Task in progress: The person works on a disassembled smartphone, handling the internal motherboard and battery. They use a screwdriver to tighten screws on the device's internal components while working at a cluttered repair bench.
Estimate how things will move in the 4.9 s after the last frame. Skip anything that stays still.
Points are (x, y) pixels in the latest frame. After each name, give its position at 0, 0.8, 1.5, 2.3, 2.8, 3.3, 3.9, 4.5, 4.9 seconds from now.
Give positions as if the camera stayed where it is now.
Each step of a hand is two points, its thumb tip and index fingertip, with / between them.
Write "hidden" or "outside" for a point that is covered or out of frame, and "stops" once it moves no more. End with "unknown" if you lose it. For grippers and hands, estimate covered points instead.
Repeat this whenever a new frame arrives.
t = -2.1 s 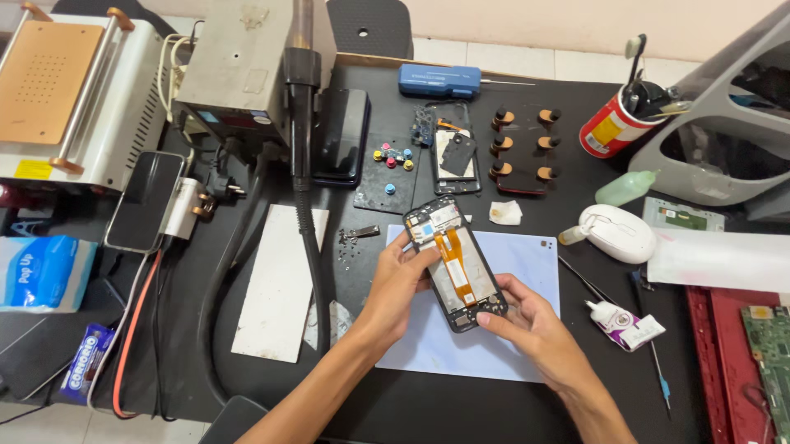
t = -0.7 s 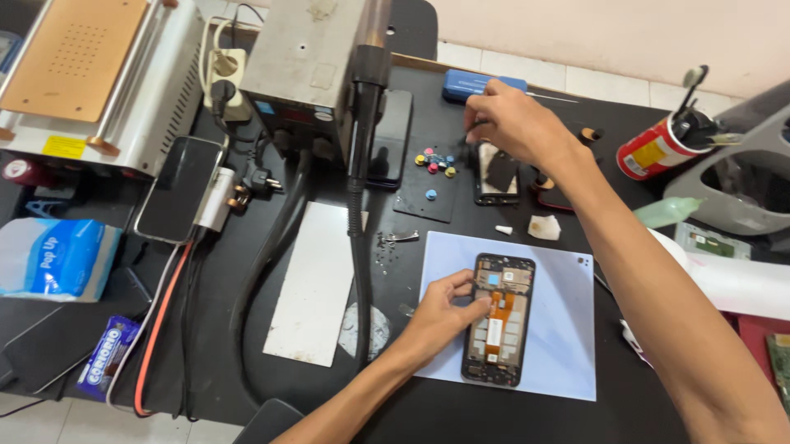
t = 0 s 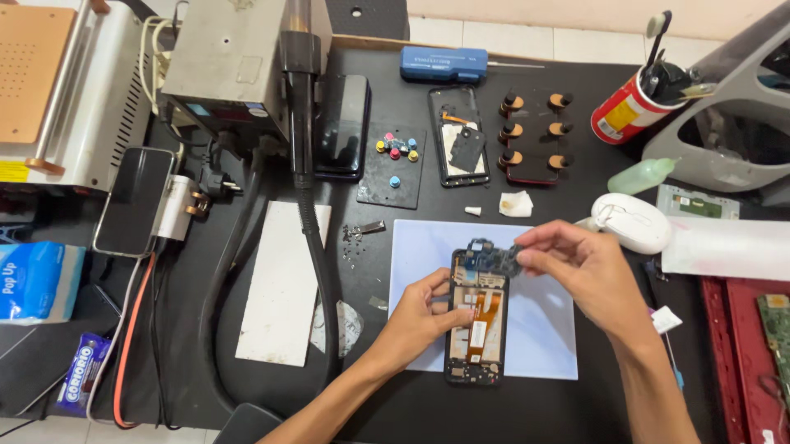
open smartphone chassis with orange flex cable: (478, 318) (473, 317) (472, 322) (469, 321) (472, 315) (468, 317) (461, 313) stops
blue phone motherboard: (494, 259) (481, 270) (479, 277) (469, 270) (474, 271) (470, 271) stops
left hand: (473, 312)/(476, 280) (472, 310)/(477, 282) (463, 288)/(477, 286) (453, 280)/(471, 276) (462, 291)/(473, 273) stops
right hand: (528, 259)/(522, 247) (509, 271)/(504, 259) (502, 278)/(513, 255) (487, 276)/(484, 266) (492, 278)/(489, 265) (489, 282)/(484, 269) (474, 290)/(474, 262) (470, 289)/(470, 273) (472, 290)/(466, 270)

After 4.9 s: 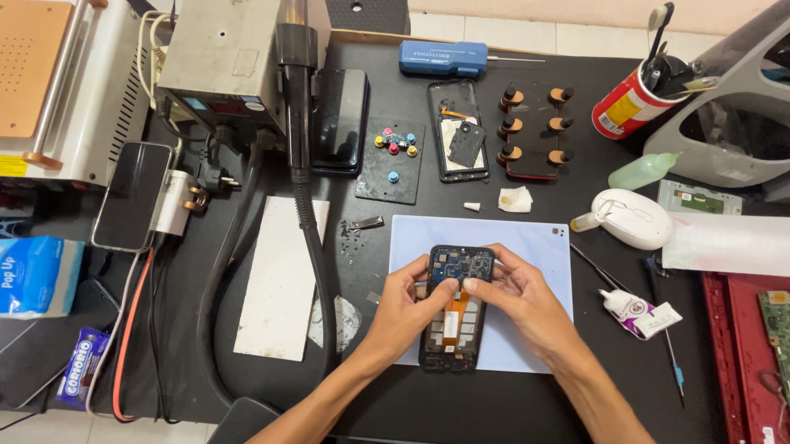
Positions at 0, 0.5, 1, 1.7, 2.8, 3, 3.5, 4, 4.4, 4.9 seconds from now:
open smartphone chassis with orange flex cable: (456, 308) (458, 313) (447, 281) (471, 301) (474, 307) (471, 303) (456, 293) (447, 285) (454, 289) (452, 273)
blue phone motherboard: (462, 265) (462, 264) (432, 235) (474, 257) (477, 262) (475, 258) (457, 243) (446, 237) (453, 240) (441, 225)
small black plastic cover plate: (465, 143) (465, 143) (465, 143) (465, 143) (465, 143) (465, 143) (465, 143) (450, 143) (554, 200) (506, 284)
left hand: (453, 283)/(462, 268) (456, 283)/(465, 270) (431, 256)/(439, 244) (460, 290)/(471, 272) (464, 296)/(478, 284) (459, 291)/(471, 273) (455, 290)/(456, 248) (451, 297)/(452, 249) (462, 309)/(459, 254) (447, 288)/(440, 233)
right hand: (469, 284)/(463, 264) (467, 284)/(460, 264) (499, 261)/(487, 247) (485, 284)/(493, 268) (479, 296)/(487, 283) (482, 308)/(491, 293) (469, 176)/(481, 146) (447, 170)/(456, 118) (571, 190)/(558, 187) (512, 288)/(520, 261)

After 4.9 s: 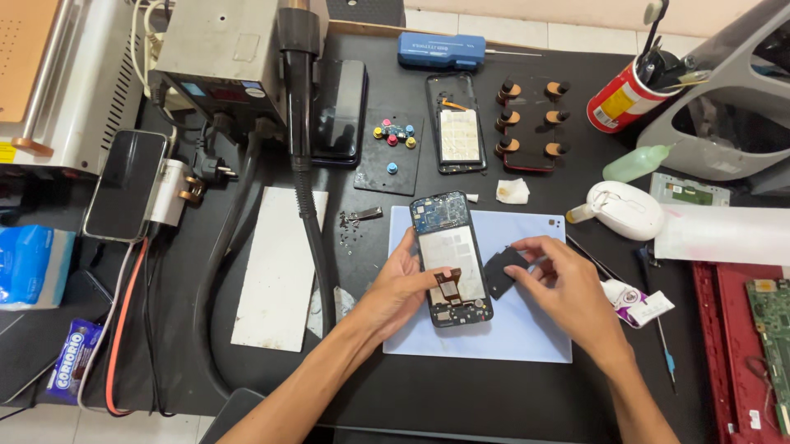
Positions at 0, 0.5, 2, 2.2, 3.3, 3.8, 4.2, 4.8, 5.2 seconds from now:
open smartphone chassis with orange flex cable: (451, 259) (457, 267) (456, 271) (456, 272) (451, 261) (456, 268) (451, 267) (460, 274) (458, 274)
blue phone motherboard: (439, 212) (451, 219) (456, 223) (455, 225) (444, 216) (456, 224) (451, 222) (461, 229) (460, 230)
white phone battery with black edges: (459, 136) (459, 136) (531, 105) (548, 153) (498, 262) (457, 282) (451, 278) (459, 286) (456, 286)
left hand: (447, 273)/(438, 221) (458, 285)/(451, 225) (461, 282)/(459, 235) (459, 286)/(458, 236) (458, 286)/(446, 223) (459, 285)/(453, 233) (449, 276)/(441, 230) (448, 275)/(454, 233) (459, 278)/(459, 241)
right hand: (510, 274)/(517, 248) (501, 225)/(501, 215) (555, 80)/(549, 82) (562, 140)/(537, 140) (497, 261)/(491, 239) (478, 279)/(468, 266) (478, 275)/(489, 263) (479, 268)/(470, 257) (480, 269)/(473, 262)

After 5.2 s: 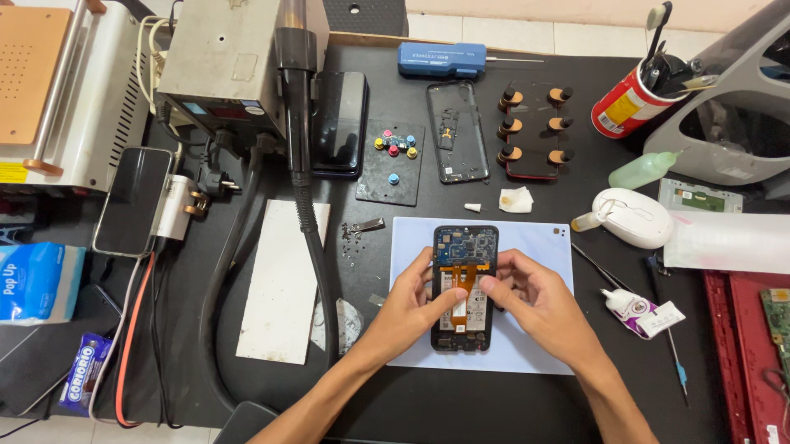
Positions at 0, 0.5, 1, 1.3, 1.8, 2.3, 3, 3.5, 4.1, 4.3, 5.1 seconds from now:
open smartphone chassis with orange flex cable: (463, 289) (464, 291) (465, 292) (467, 293) (467, 296) (469, 299) (469, 300) (462, 301) (462, 296) (461, 296) (453, 273)
blue phone motherboard: (465, 244) (469, 251) (471, 254) (474, 257) (478, 263) (478, 268) (477, 275) (470, 269) (468, 259) (467, 258) (424, 235)
white phone battery with black edges: (463, 298) (462, 301) (464, 303) (464, 304) (465, 308) (465, 312) (467, 315) (461, 313) (460, 310) (460, 309) (462, 280)
left hand: (464, 294)/(464, 256) (465, 287)/(466, 265) (466, 289)/(469, 265) (468, 291)/(470, 270) (469, 296)/(468, 278) (469, 297)/(472, 278) (466, 293)/(471, 282) (458, 289)/(467, 272) (457, 283)/(466, 266) (456, 281)/(465, 266) (429, 257)/(438, 243)
right hand: (485, 284)/(479, 276) (486, 280)/(481, 280) (480, 282)/(483, 279) (478, 287)/(482, 282) (482, 287)/(476, 267) (482, 292)/(478, 273) (483, 300)/(485, 289) (487, 298)/(485, 285) (486, 287)/(484, 274) (483, 288)/(479, 273) (486, 299)/(487, 250)

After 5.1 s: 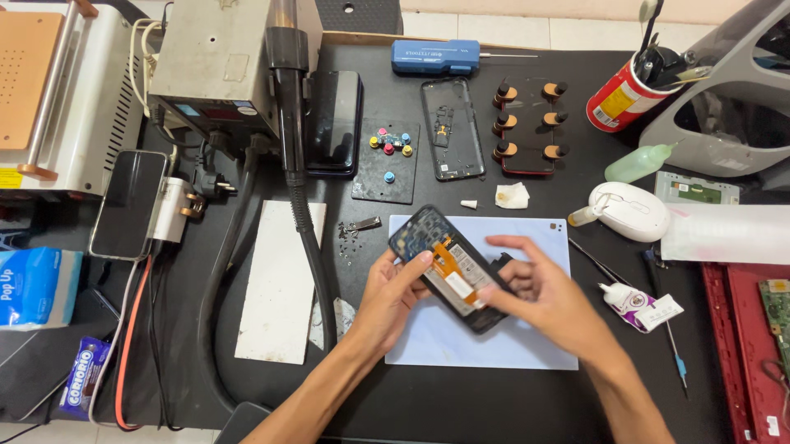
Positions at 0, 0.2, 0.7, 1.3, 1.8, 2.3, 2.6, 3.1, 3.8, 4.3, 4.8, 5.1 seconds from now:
open smartphone chassis with orange flex cable: (451, 270) (481, 286) (476, 325) (420, 280) (420, 281) (421, 281) (429, 286) (431, 284) (436, 290) (435, 299) (429, 301) (429, 301)
blue phone motherboard: (421, 233) (430, 287) (451, 369) (431, 324) (430, 326) (428, 326) (435, 331) (437, 330) (441, 334) (448, 341) (428, 332) (428, 332)
white phone battery with black edges: (459, 277) (492, 288) (481, 318) (419, 268) (418, 270) (420, 271) (430, 275) (431, 274) (436, 281) (435, 288) (424, 272) (424, 272)
black board holder with colorful magnetic pins: (385, 160) (385, 160) (385, 160) (385, 160) (385, 160) (385, 160) (385, 160) (391, 162) (416, 153) (470, 172) (473, 271) (445, 275)
left hand: (426, 255)/(435, 241) (422, 254)/(452, 261) (476, 315)/(485, 301) (409, 263)/(415, 246) (409, 264)/(411, 259) (412, 263)/(414, 258) (420, 267)/(421, 263) (420, 264)/(412, 247) (421, 274)/(415, 247) (436, 302)/(401, 246) (407, 283)/(424, 257) (435, 296)/(449, 271)
right hand: (484, 296)/(485, 247) (515, 277)/(523, 227) (519, 270)/(512, 242) (454, 205)/(455, 188) (374, 208)/(373, 113) (398, 174)/(404, 119) (392, 201)/(382, 113) (390, 210)/(370, 115) (417, 205)/(381, 116) (454, 244)/(481, 152) (460, 349)/(510, 259) (445, 346)/(469, 252)

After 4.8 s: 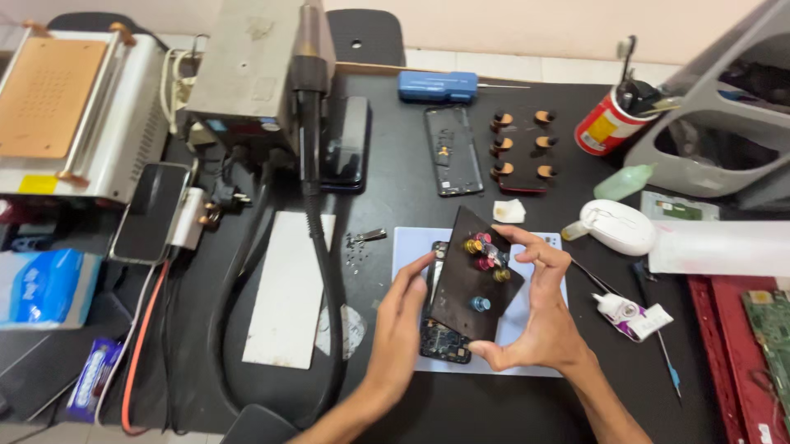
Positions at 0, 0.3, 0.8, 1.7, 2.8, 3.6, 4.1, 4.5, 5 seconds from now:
black board holder with colorful magnetic pins: (479, 276) (451, 282) (436, 273) (276, 263) (159, 262) (285, 266) (410, 258) (415, 266) (422, 277)
left hand: (421, 282)/(435, 260) (447, 295)/(459, 274) (437, 286)/(442, 262) (256, 294)/(273, 262) (137, 280)/(136, 258) (258, 285)/(261, 252) (405, 260)/(407, 239) (411, 263)/(410, 244) (421, 277)/(425, 254)
right hand: (471, 345)/(519, 259) (456, 344)/(479, 253) (458, 270)/(469, 257) (300, 267)/(300, 242) (185, 228)/(154, 211) (277, 277)/(279, 243) (424, 254)/(427, 236) (434, 258)/(436, 243) (444, 258)/(438, 246)

